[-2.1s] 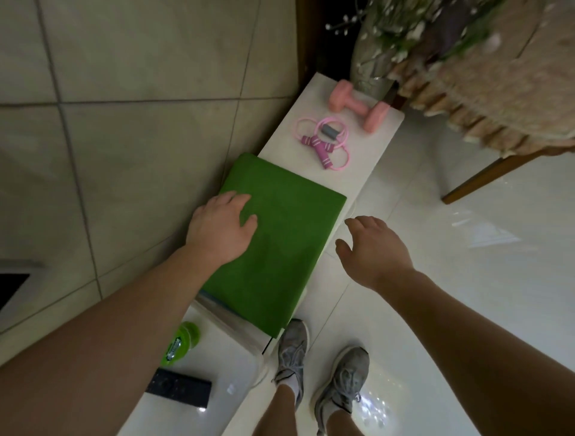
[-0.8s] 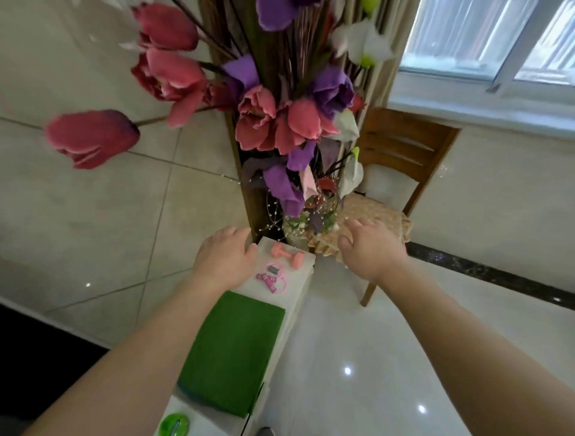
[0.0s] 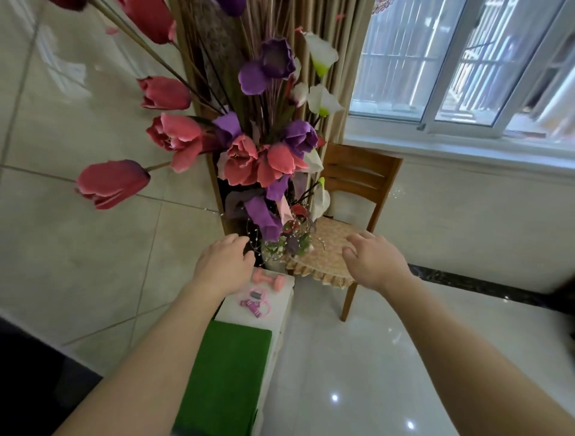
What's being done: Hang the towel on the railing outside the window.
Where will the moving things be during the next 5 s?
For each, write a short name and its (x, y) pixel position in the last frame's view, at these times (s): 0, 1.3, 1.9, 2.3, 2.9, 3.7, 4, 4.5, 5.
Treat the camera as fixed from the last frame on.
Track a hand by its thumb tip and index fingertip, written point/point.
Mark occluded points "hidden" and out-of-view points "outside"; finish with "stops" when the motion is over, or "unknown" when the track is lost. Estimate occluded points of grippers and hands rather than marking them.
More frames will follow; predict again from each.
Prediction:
left hand: (250, 248)/(247, 233) (314, 262)/(305, 253) (273, 395)/(252, 383) outside outside unknown
right hand: (343, 243)/(345, 238) (401, 249)/(396, 244) (360, 322)/(343, 301) (361, 433)/(339, 402) outside outside unknown

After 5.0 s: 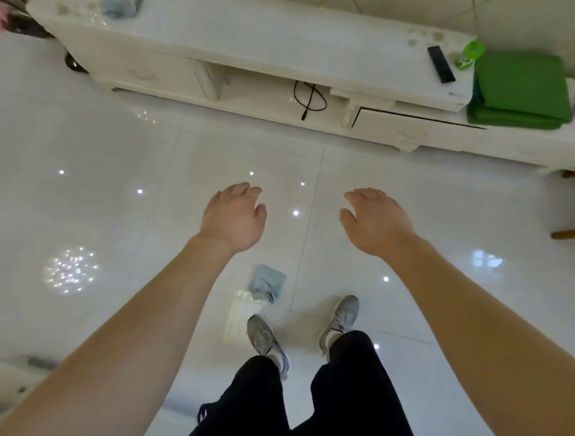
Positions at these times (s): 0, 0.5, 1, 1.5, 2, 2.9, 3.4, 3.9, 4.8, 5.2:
small grey-blue towel: (267, 283) (267, 283) (267, 283) (267, 283) (270, 281) (275, 279) (277, 269) (292, 243) (427, 164) (569, 129)
left hand: (259, 204)/(256, 186) (260, 224)/(258, 212) (267, 256)/(266, 249) (271, 270)/(269, 264) (275, 287)/(268, 275) (268, 279)/(271, 275) (271, 266)/(274, 261) (286, 236)/(290, 232) (414, 135)/(427, 137) (555, 85)/outside
right hand: (346, 207)/(349, 195) (315, 223)/(319, 212) (306, 250)/(309, 245) (303, 268)/(305, 265) (299, 272)/(301, 269) (300, 269)/(302, 267) (307, 261)/(310, 257) (330, 240)/(332, 232) (525, 171)/(529, 153) outside

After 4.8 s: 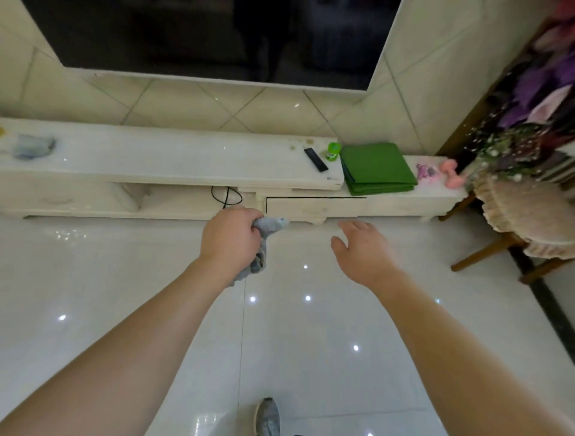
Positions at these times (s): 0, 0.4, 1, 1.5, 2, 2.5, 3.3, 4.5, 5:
small grey-blue towel: (261, 245) (314, 213) (380, 188) outside outside outside outside outside outside
left hand: (248, 225)/(262, 224) (295, 189)/(313, 186) (365, 163)/(382, 170) (553, 223)/(568, 236) outside outside outside outside outside
right hand: (336, 236)/(341, 221) (404, 218)/(408, 198) (499, 228)/(503, 227) outside outside outside outside outside outside

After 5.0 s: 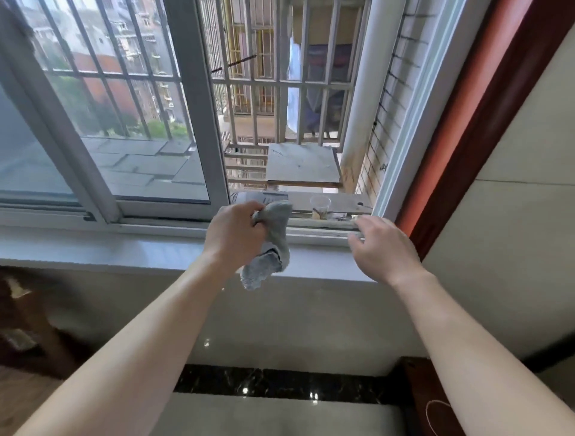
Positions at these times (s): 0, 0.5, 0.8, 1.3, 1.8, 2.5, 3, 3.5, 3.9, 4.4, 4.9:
small grey-blue towel: (269, 245) (278, 177) (284, 156) (290, 115) (296, 82) (300, 73) (308, 91) (313, 86) (314, 84) (314, 81) (312, 92)
left hand: (255, 224)/(268, 213) (269, 157)/(276, 149) (276, 137)/(283, 130) (280, 96)/(287, 93) (288, 61)/(293, 54) (295, 56)/(298, 52) (311, 61)/(308, 55) (313, 69)/(313, 67) (303, 52)/(303, 49) (291, 58)/(289, 55) (280, 50)/(286, 49)
right hand: (354, 232)/(354, 224) (338, 168)/(339, 170) (341, 146)/(341, 155) (341, 112)/(340, 119) (345, 76)/(347, 81) (309, 72)/(309, 67) (321, 62)/(317, 66) (317, 65)/(318, 58) (327, 80)/(329, 74) (353, 68)/(352, 78) (353, 55)/(352, 65)

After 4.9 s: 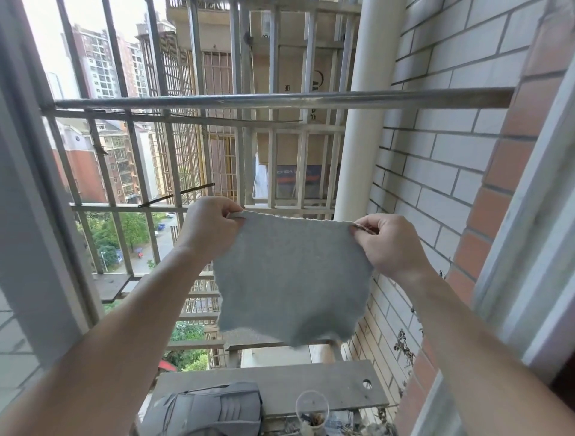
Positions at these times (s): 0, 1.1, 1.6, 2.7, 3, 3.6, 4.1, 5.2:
small grey-blue towel: (293, 277) (300, 157) (310, 121) (310, 152) (305, 148) (307, 144) (308, 133) (307, 126)
left hand: (239, 213)/(248, 214) (234, 69)/(242, 64) (250, 35)/(259, 30) (261, 66)/(269, 59) (260, 79)/(267, 77) (262, 90)/(266, 92) (267, 77)/(272, 78) (254, 79)/(258, 84)
right hand: (351, 225)/(352, 240) (377, 51)/(370, 62) (378, 29)/(372, 37) (359, 68)/(364, 67) (351, 78)/(361, 77) (364, 90)/(357, 93) (369, 75)/(367, 78) (365, 72)/(364, 82)

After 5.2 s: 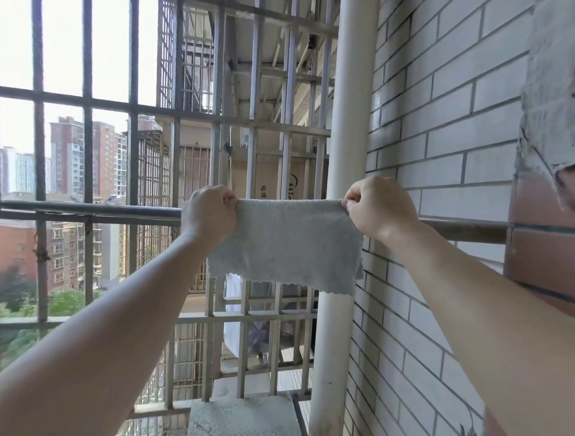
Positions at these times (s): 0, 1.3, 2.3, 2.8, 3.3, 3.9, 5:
left hand: (231, 196)/(235, 199) (238, 222)/(222, 191) (215, 341)/(198, 295) outside/(174, 427) outside outside unknown
right hand: (346, 198)/(346, 206) (349, 230)/(361, 207) (355, 349)/(358, 303) outside/(355, 435) outside outside unknown

